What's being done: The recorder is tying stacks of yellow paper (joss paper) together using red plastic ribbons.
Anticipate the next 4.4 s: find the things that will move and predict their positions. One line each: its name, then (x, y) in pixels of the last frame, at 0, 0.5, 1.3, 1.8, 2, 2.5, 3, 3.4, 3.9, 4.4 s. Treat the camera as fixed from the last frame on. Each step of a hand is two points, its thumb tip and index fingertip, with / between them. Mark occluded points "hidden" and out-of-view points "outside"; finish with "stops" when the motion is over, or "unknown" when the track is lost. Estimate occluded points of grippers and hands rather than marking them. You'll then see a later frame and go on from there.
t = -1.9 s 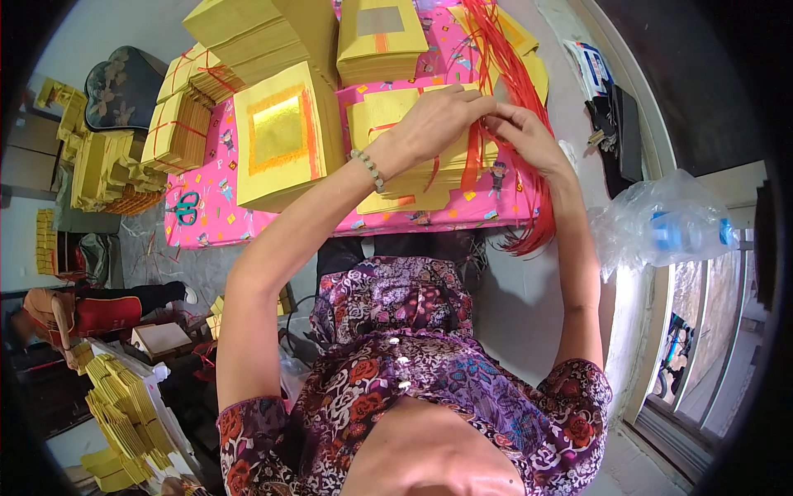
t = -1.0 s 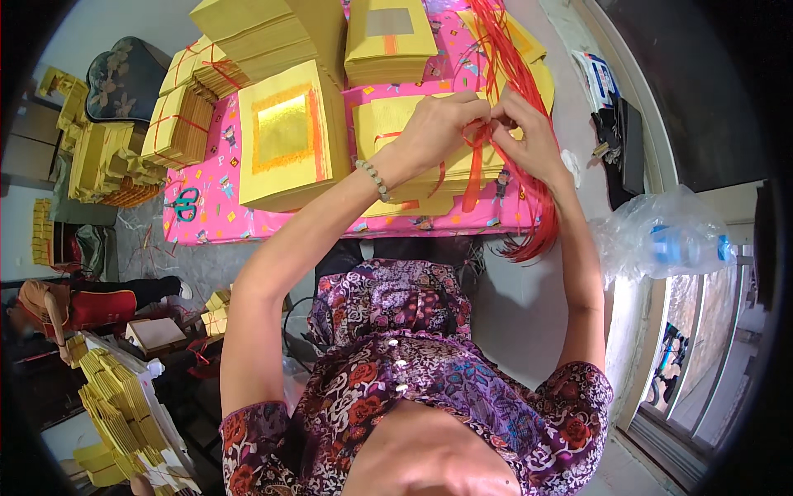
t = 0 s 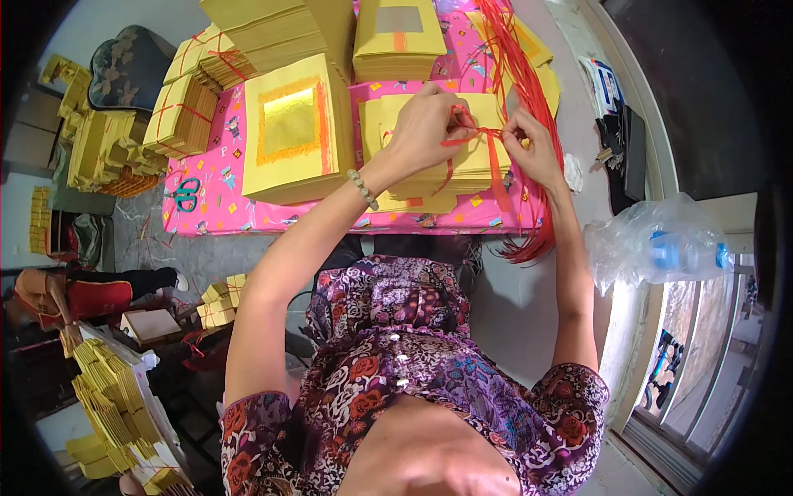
bundle of folded yellow joss paper: (440, 143) (442, 144) (421, 140) (422, 149) (418, 144) (417, 140) stops
red plastic ribbon: (483, 131) (455, 129) (435, 141) (433, 151) (432, 147) (429, 146) stops
left hand: (464, 133)/(463, 126) (419, 143)/(381, 105) (414, 191)/(362, 137) (400, 159)/(362, 131) (400, 154)/(364, 124) (408, 170)/(362, 135) (405, 161)/(366, 132) (416, 176)/(363, 139) (403, 152)/(359, 135) (403, 149)/(363, 134)
right hand: (505, 136)/(510, 136) (509, 138)/(501, 127) (484, 178)/(485, 133) (486, 131)/(472, 119) (485, 131)/(472, 116) (466, 176)/(481, 137) (463, 166)/(477, 130) (468, 166)/(478, 137) (474, 136)/(471, 126) (469, 138)/(462, 129)

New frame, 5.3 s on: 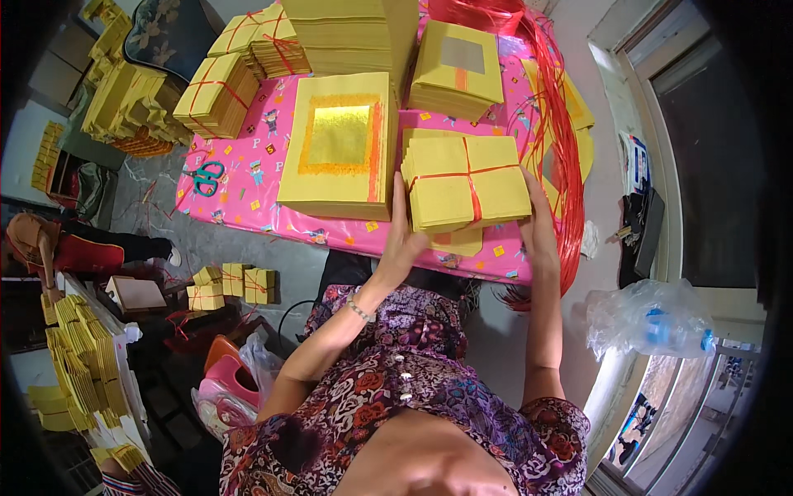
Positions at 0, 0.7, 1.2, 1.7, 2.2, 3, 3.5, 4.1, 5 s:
bundle of folded yellow joss paper: (467, 182) (474, 242) (478, 229) (460, 213) (457, 203) (453, 197) (455, 206) (461, 215) (465, 217)
red plastic ribbon: (471, 175) (483, 239) (483, 227) (467, 210) (449, 180) (447, 173) (449, 178) (470, 218) (473, 211)
left hand: (443, 236)/(395, 173) (457, 295)/(400, 203) (461, 300)/(396, 204) (461, 280)/(389, 205) (494, 255)/(493, 202) (498, 247)/(491, 196) (500, 249)/(492, 195) (471, 232)/(455, 178) (465, 275)/(401, 208)
right hand: (529, 187)/(515, 167) (520, 286)/(525, 235) (529, 274)/(530, 222) (504, 194)/(499, 186) (510, 196)/(507, 190) (510, 196)/(511, 188) (509, 178)/(515, 156) (487, 169)/(486, 150) (512, 237)/(521, 214)

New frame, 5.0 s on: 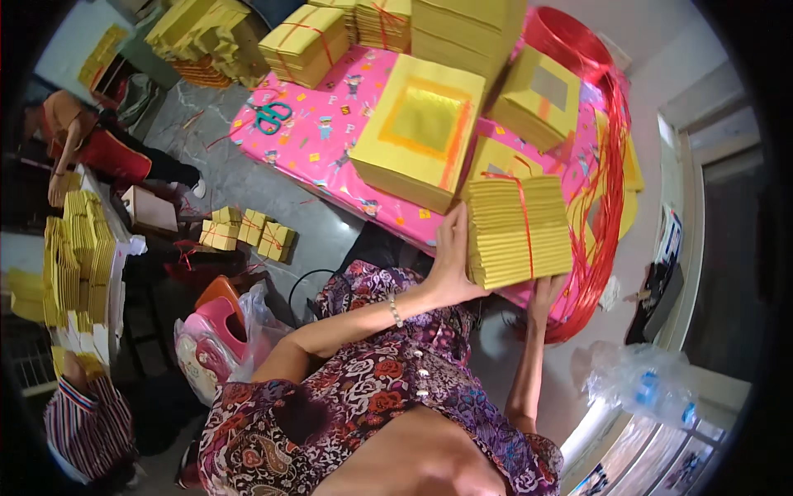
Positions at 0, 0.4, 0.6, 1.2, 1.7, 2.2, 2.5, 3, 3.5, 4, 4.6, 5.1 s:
bundle of folded yellow joss paper: (517, 231) (548, 205) (406, 107) (326, 105) (353, 60) (353, 47) stops
red plastic ribbon: (527, 227) (567, 196) (403, 92) (318, 95) (349, 43) (350, 29) stops
yellow joss paper with gold foil: (421, 119) (421, 119) (421, 119) (421, 119) (421, 119) (421, 119) (421, 119) (429, 122) (432, 115) (449, 101) (437, 92) (439, 97)
left hand: (497, 286)/(460, 203) (509, 295)/(456, 178) (419, 213)/(310, 133) (294, 121)/(314, 128) (330, 61)/(337, 74) (327, 45)/(350, 59) (397, 120)/(387, 99) (420, 183)/(418, 172) (420, 165)/(420, 154) (446, 98)/(454, 74) (456, 145)/(459, 99) (456, 148)/(460, 101)
right hand: (545, 266)/(558, 247) (584, 242)/(604, 221) (487, 117)/(494, 87) (392, 84)/(392, 64) (477, 190)/(477, 173) (470, 200)/(475, 180) (457, 201)/(467, 179) (458, 185)/(463, 183) (467, 165)/(472, 164) (472, 127)/(474, 127) (478, 87)/(489, 83) (445, 74)/(445, 73)

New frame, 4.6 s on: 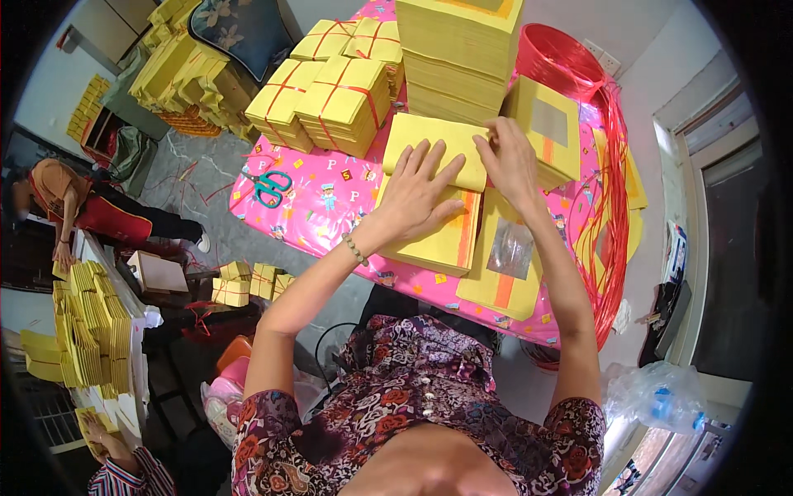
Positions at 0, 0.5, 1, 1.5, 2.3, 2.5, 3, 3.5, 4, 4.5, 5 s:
left hand: (462, 206)/(460, 157) (463, 208)/(462, 157) (460, 208)/(453, 165) (455, 219)/(450, 173) (454, 219)/(450, 178) (452, 218)/(449, 179) (447, 217)/(449, 177) (447, 219)/(452, 179) (449, 221)/(453, 181) (451, 219)/(452, 180) (431, 213)/(432, 174)
right hand: (478, 139)/(488, 132) (443, 124)/(441, 121) (442, 122)/(440, 119) (442, 126)/(441, 121) (441, 125)/(438, 118) (447, 129)/(441, 116) (467, 214)/(462, 183) (468, 190)/(479, 199) (465, 187)/(475, 199) (469, 215)/(461, 187) (470, 208)/(460, 183)

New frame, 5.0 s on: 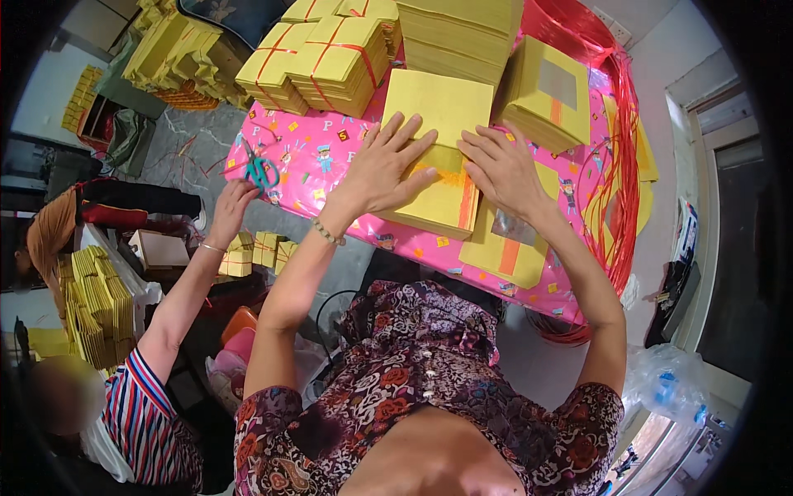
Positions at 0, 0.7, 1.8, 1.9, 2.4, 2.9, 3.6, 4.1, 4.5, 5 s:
yellow joss paper with gold foil: (437, 108) (438, 109) (340, 133) (316, 152) (330, 175) stops
yellow joss paper with gold foil: hidden hidden (432, 139) (432, 139) (432, 139) (434, 143) (435, 143) (434, 127) (437, 108) (439, 111)
left hand: (431, 173)/(432, 133) (417, 173)/(413, 129) (307, 151)/(295, 137) (287, 165)/(275, 153) (311, 181)/(294, 170) (371, 190)/(365, 176) (430, 206)/(428, 198) (437, 165)/(436, 122) (457, 168)/(455, 122) (461, 169)/(458, 120)
right hand: (474, 168)/(462, 142) (469, 169)/(458, 136) (450, 176)/(448, 160) (467, 187)/(465, 175) (470, 225)/(472, 209) (472, 215)/(472, 211) (465, 218)/(474, 199) (481, 126)/(487, 128) (478, 97)/(493, 101) (441, 79)/(441, 74)

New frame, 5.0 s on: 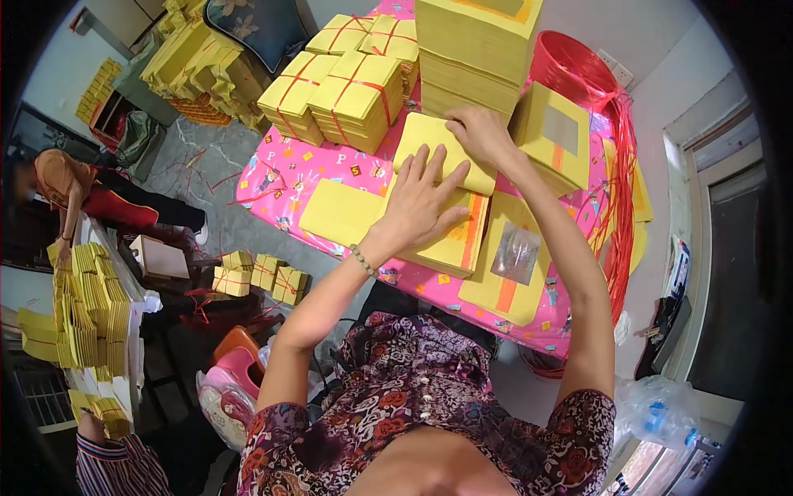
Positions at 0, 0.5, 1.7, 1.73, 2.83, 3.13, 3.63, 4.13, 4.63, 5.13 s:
yellow joss paper with gold foil: (449, 154) (448, 153) (448, 151) (448, 152) (447, 153) (447, 151) (446, 151) (447, 151) (449, 151) (416, 161)
right hand: (452, 122)/(452, 117) (450, 122)/(446, 118) (464, 195)/(460, 171) (466, 199)/(461, 174) (481, 189)/(491, 180) (478, 220)/(469, 187) (474, 212)/(463, 182) (469, 214)/(456, 181) (470, 194)/(466, 175) (435, 204)/(433, 187)

